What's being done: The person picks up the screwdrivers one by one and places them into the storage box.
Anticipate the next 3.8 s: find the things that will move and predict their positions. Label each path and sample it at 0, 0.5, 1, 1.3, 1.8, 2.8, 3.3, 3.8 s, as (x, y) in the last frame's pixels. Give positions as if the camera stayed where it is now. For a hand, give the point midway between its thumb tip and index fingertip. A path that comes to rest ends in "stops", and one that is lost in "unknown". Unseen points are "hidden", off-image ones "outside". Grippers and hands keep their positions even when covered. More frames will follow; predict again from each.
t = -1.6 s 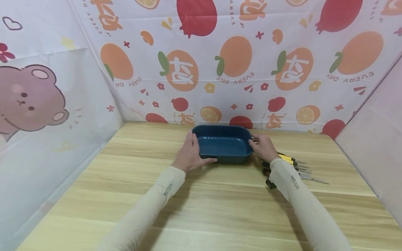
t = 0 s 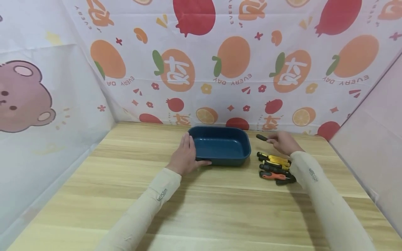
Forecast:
small black screwdriver: (266, 139) (226, 140) (213, 157) hidden hidden hidden hidden hidden
right hand: (257, 141) (218, 141) (206, 158) (207, 158) (209, 158) (237, 133) (270, 153) (273, 160)

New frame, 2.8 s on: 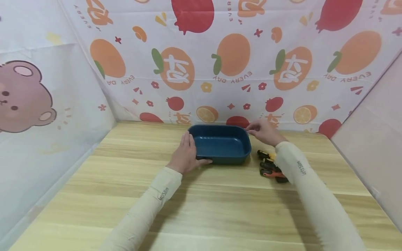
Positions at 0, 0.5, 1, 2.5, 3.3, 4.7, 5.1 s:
yellow-handled screwdriver: (281, 158) (281, 158) (282, 158) (267, 140) (221, 134) (209, 157) (209, 157)
right hand: (237, 132) (271, 152) (273, 159) (259, 141) (212, 135) (203, 157) (202, 157)

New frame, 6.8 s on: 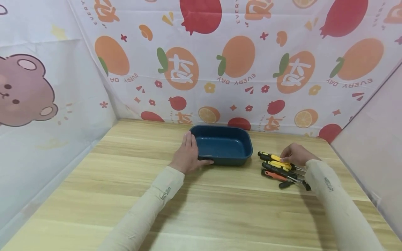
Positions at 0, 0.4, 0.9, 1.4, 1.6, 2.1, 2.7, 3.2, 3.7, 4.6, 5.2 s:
yellow-handled screwdriver: (283, 160) (282, 160) (279, 147) (245, 134) (231, 136) (215, 149) (212, 153) (216, 154) stops
small black screwdriver with yellow patch: (267, 155) (267, 155) (267, 155) (267, 155) (267, 155) (267, 155) (267, 155) (267, 155) (267, 155) (271, 157) (272, 147)
right hand: (271, 161) (271, 162) (267, 148) (233, 134) (219, 136) (203, 150) (200, 153) (204, 149) (241, 135) (262, 159) (264, 149)

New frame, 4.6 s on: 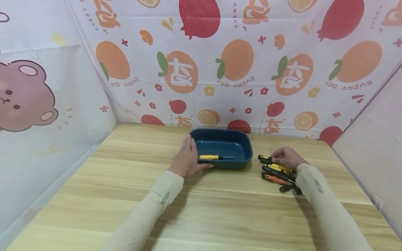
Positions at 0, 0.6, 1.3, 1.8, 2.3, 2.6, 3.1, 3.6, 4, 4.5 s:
small black screwdriver with yellow patch: (270, 159) (272, 149) (229, 136) (215, 149) (214, 153) stops
right hand: (262, 161) (263, 151) (220, 139) (207, 150) (206, 153) (207, 153) (229, 138) (258, 154) (262, 160) (263, 161)

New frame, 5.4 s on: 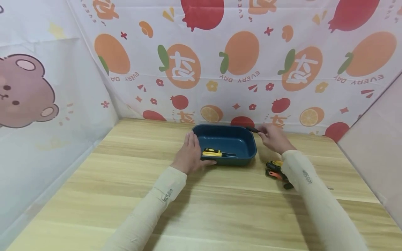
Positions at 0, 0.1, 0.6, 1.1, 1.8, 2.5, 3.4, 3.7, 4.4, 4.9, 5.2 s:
small black screwdriver: (257, 131) (252, 130) (223, 136) (217, 147) stops
yellow-handled screwdriver: (281, 164) (281, 164) (281, 164) (281, 164) (281, 164) (281, 164) (293, 167) (293, 167) (283, 151) (253, 135) (235, 134)
right hand: (247, 133) (241, 131) (214, 138) (208, 146) (208, 149) (225, 132) (276, 163) (279, 167) (273, 152) (243, 137) (225, 134)

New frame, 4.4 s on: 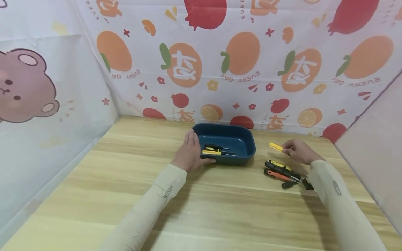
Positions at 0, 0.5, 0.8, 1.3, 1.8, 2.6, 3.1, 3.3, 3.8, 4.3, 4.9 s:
yellow-handled screwdriver: (283, 150) (253, 135) (236, 133) (222, 141) (219, 144) stops
right hand: (272, 152) (242, 136) (225, 134) (211, 141) (208, 144) (223, 133) (261, 138) (268, 145) (271, 167) (271, 166) (271, 161)

